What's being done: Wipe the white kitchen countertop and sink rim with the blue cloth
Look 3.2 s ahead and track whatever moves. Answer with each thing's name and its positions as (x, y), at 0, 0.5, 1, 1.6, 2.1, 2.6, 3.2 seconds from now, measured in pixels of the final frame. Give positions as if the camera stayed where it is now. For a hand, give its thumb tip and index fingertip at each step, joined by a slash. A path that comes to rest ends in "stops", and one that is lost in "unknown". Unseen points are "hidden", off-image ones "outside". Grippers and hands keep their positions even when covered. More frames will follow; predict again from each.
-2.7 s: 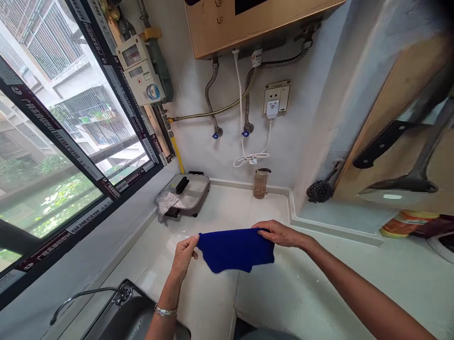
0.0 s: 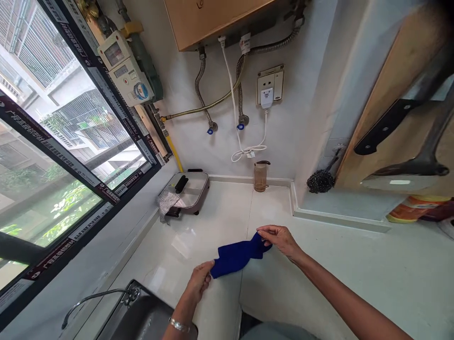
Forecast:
blue cloth: (238, 255) (230, 217) (243, 262) (236, 250) (240, 253) (227, 254) (237, 266)
left hand: (215, 258)/(211, 267) (196, 221)/(198, 225) (214, 295)/(216, 302) (229, 279)/(223, 263) (219, 281)/(217, 268) (189, 276)/(185, 269) (193, 266)/(184, 259)
right hand: (259, 230)/(257, 230) (267, 206)/(264, 203) (279, 272)/(273, 271) (240, 252)/(241, 237) (260, 240)/(260, 239) (232, 227)/(229, 221) (231, 277)/(224, 258)

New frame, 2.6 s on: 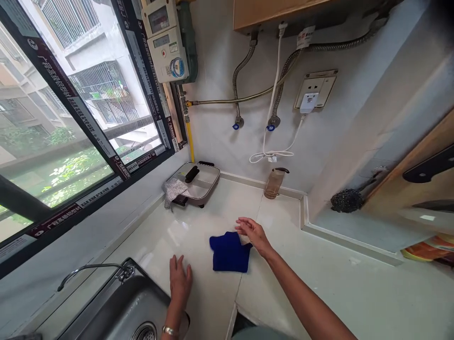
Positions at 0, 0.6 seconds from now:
blue cloth: (230, 252) (239, 266)
left hand: (186, 266)/(182, 258) (191, 257)/(182, 248)
right hand: (239, 226)/(236, 220) (229, 276)/(225, 255)

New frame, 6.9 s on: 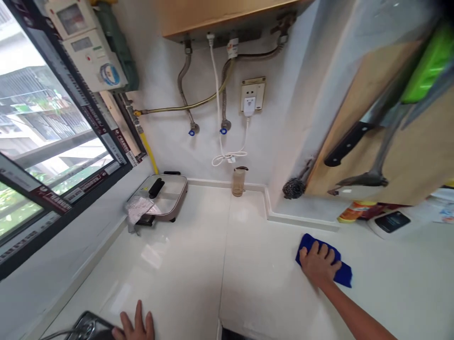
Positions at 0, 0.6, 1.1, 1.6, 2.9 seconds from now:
blue cloth: (323, 260) (208, 236) (155, 277) (189, 301) (99, 309)
right hand: (305, 250)/(315, 240) (197, 238)/(202, 227) (145, 294)/(141, 276) (197, 322)/(177, 315) outside/(77, 327)

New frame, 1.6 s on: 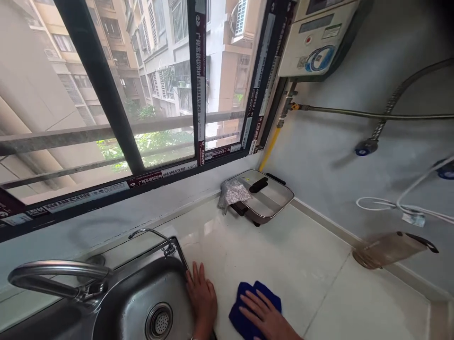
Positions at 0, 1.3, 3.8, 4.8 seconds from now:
blue cloth: (255, 308) (185, 236) (274, 332) outside
large curved steel faucet spout: (25, 274) (25, 274) outside outside
left hand: (205, 281)/(202, 265) (208, 289)/(207, 271) outside unknown
right hand: (254, 333)/(240, 306) (174, 250)/(172, 235) outside/(259, 312) outside/(258, 316)

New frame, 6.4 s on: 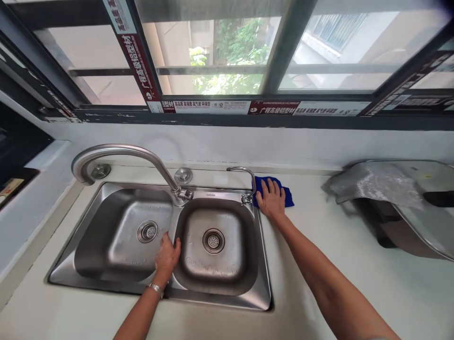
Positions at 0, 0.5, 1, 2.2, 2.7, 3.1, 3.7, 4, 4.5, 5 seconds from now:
blue cloth: (272, 194) (281, 259) (282, 327) (258, 187) (240, 184) (240, 185) (207, 181) (196, 175) (219, 181) (205, 197)
right hand: (259, 192)/(263, 181) (266, 260)/(267, 240) (266, 330)/(263, 307) (254, 178)/(254, 174) (261, 169)/(259, 166) (228, 198)/(227, 185) (195, 188)/(191, 179) (182, 184)/(177, 178) (210, 186)/(207, 176) (198, 208)/(192, 195)

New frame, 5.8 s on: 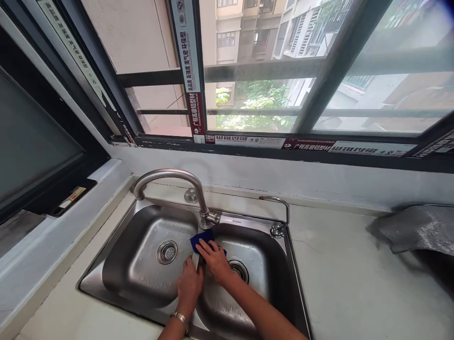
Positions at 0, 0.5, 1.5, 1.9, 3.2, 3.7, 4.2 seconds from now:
blue cloth: (206, 244) (222, 227) (279, 256) (302, 270) (294, 271) (301, 294) (294, 238)
right hand: (208, 261)/(196, 244) (223, 237)/(208, 230) (262, 250)/(263, 235) (293, 275)/(282, 255) (286, 281)/(279, 261) (300, 297)/(292, 273) (288, 233)/(286, 220)

